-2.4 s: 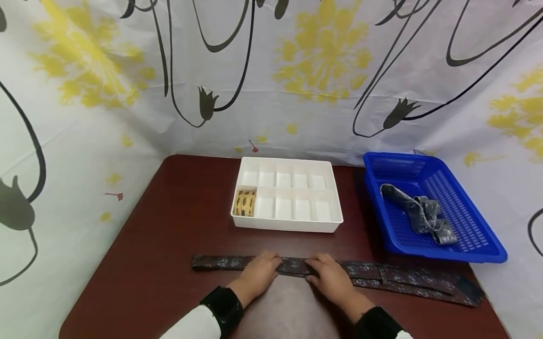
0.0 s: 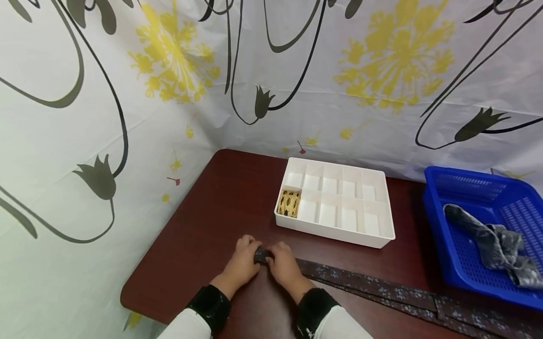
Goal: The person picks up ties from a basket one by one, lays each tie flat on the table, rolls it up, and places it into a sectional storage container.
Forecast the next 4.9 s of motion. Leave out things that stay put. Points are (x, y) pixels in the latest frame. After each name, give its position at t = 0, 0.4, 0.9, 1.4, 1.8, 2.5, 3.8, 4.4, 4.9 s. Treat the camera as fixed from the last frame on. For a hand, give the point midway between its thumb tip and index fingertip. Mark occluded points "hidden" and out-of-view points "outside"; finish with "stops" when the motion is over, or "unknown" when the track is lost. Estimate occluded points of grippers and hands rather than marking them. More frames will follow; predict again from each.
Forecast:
dark brown floral tie: (389, 294) (387, 293) (388, 293) (392, 294) (393, 295) (389, 292) (392, 295) (395, 295) (404, 296)
left hand: (263, 256) (261, 259) (273, 260) (283, 263) (282, 262) (279, 263) (286, 261) (287, 263) (292, 267)
right hand: (269, 255) (269, 257) (276, 261) (283, 263) (286, 260) (284, 265) (289, 262) (290, 263) (295, 267)

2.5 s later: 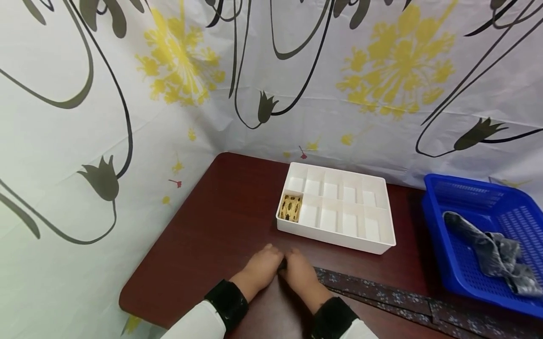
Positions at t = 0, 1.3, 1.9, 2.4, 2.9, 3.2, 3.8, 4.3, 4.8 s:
dark brown floral tie: (390, 298) (393, 300) (396, 300) (405, 301) (403, 300) (401, 300) (400, 299) stops
left hand: (280, 267) (287, 265) (288, 267) (293, 271) (292, 271) (292, 271) (295, 272) stops
right hand: (285, 269) (290, 266) (292, 267) (296, 271) (294, 269) (295, 268) (298, 270) stops

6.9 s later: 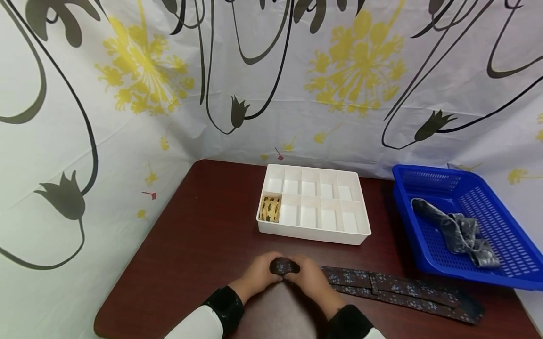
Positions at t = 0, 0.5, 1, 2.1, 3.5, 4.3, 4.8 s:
right hand: (287, 271) (289, 272) (286, 270) (292, 271) (296, 274) stops

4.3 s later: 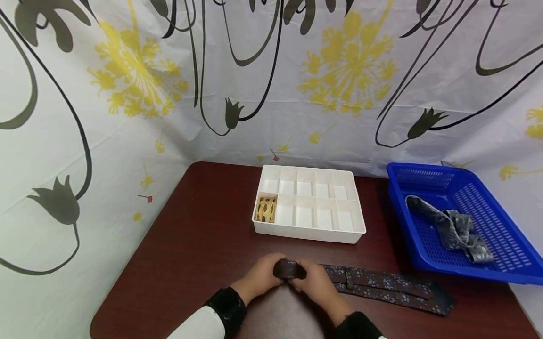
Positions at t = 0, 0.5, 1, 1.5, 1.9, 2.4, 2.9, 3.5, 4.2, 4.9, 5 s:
left hand: (289, 275) (290, 274) (286, 270) (292, 274) (293, 274) (292, 268) (297, 271) stops
right hand: (295, 275) (295, 275) (294, 272) (295, 275) (297, 275) (302, 273) (300, 273) (301, 273) (305, 274) stops

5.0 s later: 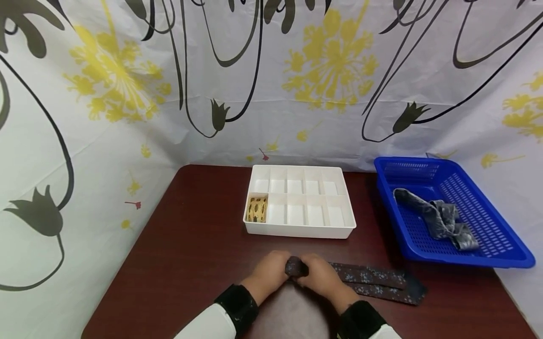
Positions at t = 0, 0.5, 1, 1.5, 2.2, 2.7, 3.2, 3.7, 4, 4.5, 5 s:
left hand: (291, 272) (294, 272) (296, 273) (297, 275) (299, 275) stops

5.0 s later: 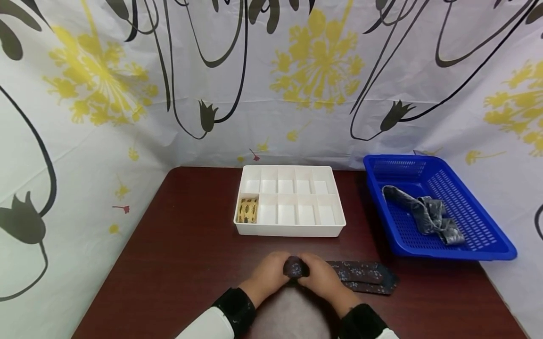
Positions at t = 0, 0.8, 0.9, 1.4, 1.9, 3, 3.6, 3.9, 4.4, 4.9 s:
dark brown floral tie: (339, 271) (340, 271) (339, 271) (337, 270) (337, 268) (334, 267) (332, 265) (333, 264) (309, 265) (308, 266)

